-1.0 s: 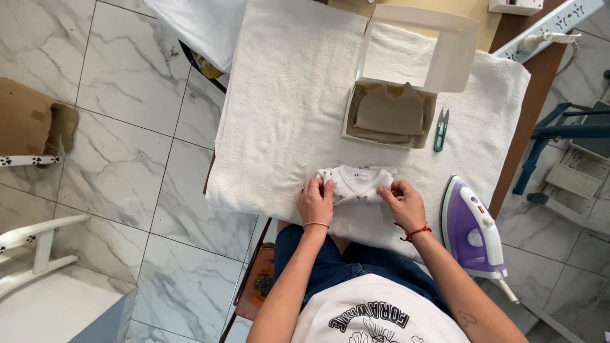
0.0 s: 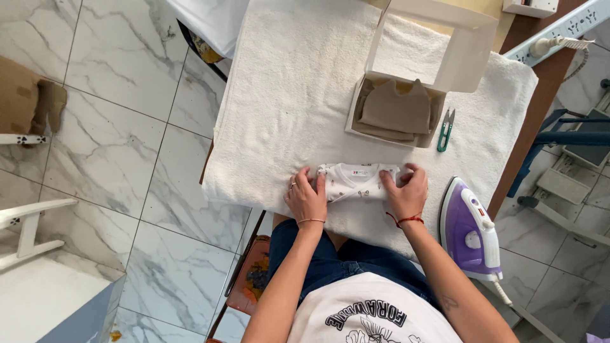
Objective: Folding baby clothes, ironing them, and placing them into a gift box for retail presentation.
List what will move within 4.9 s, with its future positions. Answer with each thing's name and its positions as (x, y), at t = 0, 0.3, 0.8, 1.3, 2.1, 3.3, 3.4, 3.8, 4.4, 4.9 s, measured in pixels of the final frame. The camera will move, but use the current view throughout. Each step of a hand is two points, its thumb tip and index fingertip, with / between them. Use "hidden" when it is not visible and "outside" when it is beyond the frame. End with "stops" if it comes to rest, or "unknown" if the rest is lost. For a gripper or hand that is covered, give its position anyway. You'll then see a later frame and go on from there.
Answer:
folded white patterned baby onesie: (357, 182) (364, 179) (406, 106) (405, 101) (400, 97) (405, 105) (405, 107) (398, 111) (385, 119) (389, 119)
white gift box with window lid: (396, 109) (396, 109) (396, 109) (396, 109) (396, 109) (398, 120) (396, 121) (391, 119) (382, 125) (385, 125)
left hand: (324, 176)/(310, 172) (341, 172)/(326, 174) (372, 96)/(369, 95) (384, 96)/(390, 86) (364, 92)/(373, 96) (360, 124)/(380, 109) (358, 128)/(378, 105) (353, 157)/(364, 105) (355, 132)/(343, 121) (358, 134)/(346, 122)
right hand: (382, 173)/(407, 167) (383, 177)/(394, 171) (437, 107)/(450, 102) (433, 113)/(435, 110) (439, 107)/(428, 99) (454, 141)/(454, 115) (452, 145)/(450, 119) (429, 145)/(443, 123) (427, 147)/(422, 149) (428, 148)/(420, 151)

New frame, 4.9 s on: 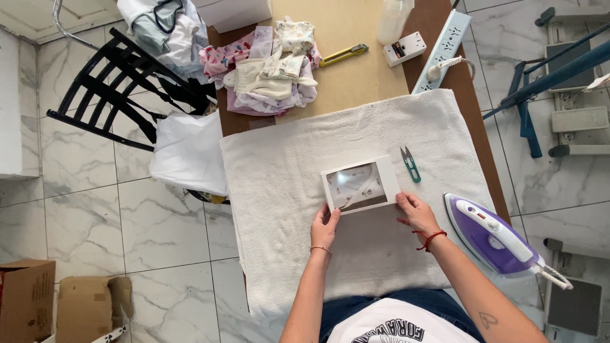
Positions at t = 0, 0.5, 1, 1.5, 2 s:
folded white patterned baby onesie: (356, 185) (348, 183) outside hidden hidden
white gift box with window lid: (361, 185) (353, 184) outside outside hidden
left hand: (341, 209)/(329, 202) (326, 202)/(323, 205) (294, 189)/(272, 171) (279, 179)/(264, 165) (283, 181)/(266, 163)
right hand: (397, 192)/(396, 194) (382, 194)/(388, 195) outside outside (261, 47)/(263, 41)

